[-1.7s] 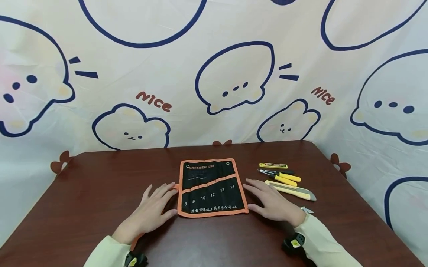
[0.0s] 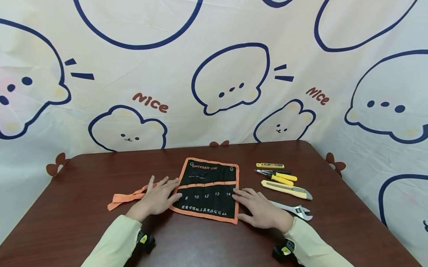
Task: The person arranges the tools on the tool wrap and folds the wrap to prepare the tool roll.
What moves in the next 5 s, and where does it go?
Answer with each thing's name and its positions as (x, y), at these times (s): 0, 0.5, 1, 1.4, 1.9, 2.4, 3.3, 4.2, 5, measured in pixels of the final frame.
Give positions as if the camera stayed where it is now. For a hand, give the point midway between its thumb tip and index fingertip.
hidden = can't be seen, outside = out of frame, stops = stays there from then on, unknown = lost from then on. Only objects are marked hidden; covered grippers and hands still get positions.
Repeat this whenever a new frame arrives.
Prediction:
black and orange tool wrap: (207, 188) (209, 193) (210, 197) (208, 202) (208, 202) (207, 201) (207, 201) (211, 195) (211, 195)
left hand: (176, 188) (181, 183) (187, 181) (191, 180) (195, 180) (196, 186) (183, 216) unknown
right hand: (229, 206) (228, 218) (222, 231) (213, 243) (205, 246) (204, 241) (205, 242) (257, 216) (287, 211)

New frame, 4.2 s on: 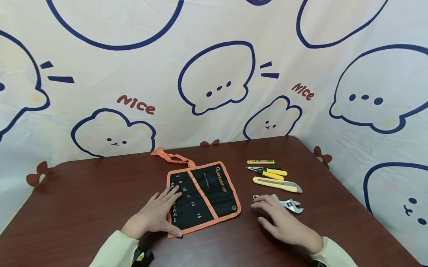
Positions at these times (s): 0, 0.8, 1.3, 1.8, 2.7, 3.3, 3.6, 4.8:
silver adjustable wrench: (285, 203) (279, 203) (279, 202) (278, 203) (266, 201) (250, 201) (243, 201) (221, 207)
right hand: (250, 213) (279, 206) (279, 206) (279, 205) (264, 202) (248, 203) (242, 203) (215, 209)

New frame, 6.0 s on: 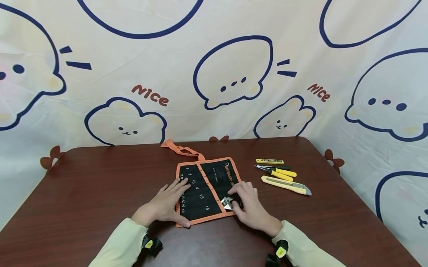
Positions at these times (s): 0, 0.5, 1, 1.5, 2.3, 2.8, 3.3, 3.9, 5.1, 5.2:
pale yellow utility knife: (287, 185) (287, 185) (288, 184) (288, 183) (285, 183) (278, 182) (260, 182) (244, 188) (232, 190) (231, 189)
right hand: (227, 198) (265, 186) (291, 183) (290, 183) (284, 186) (276, 183) (259, 183) (244, 187) (233, 187) (232, 187)

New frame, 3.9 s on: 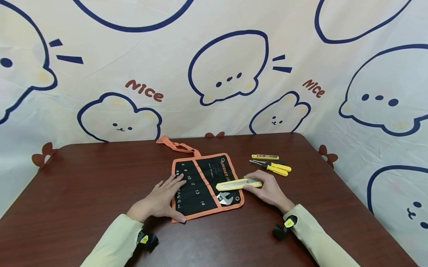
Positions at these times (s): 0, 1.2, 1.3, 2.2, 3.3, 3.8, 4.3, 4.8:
pale yellow utility knife: (239, 184) (228, 185) (227, 185) (222, 186) stops
right hand: (239, 182) (229, 183) (228, 183) (222, 186) (219, 187) (215, 188) (217, 187) (238, 178)

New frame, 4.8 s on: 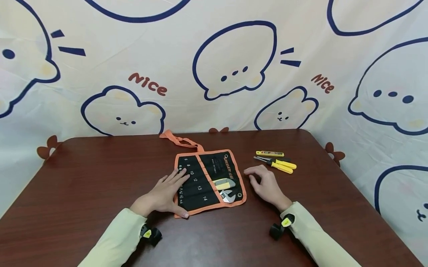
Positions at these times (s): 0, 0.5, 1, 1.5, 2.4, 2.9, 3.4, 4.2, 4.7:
yellow-handled screwdriver: (276, 165) (276, 165) (276, 166) (275, 167) (260, 169) (252, 169) (242, 170) (234, 173) (221, 174)
right hand: (242, 175) (264, 167) (276, 167) (274, 169) (260, 170) (251, 169) (240, 171) (232, 173) (220, 174)

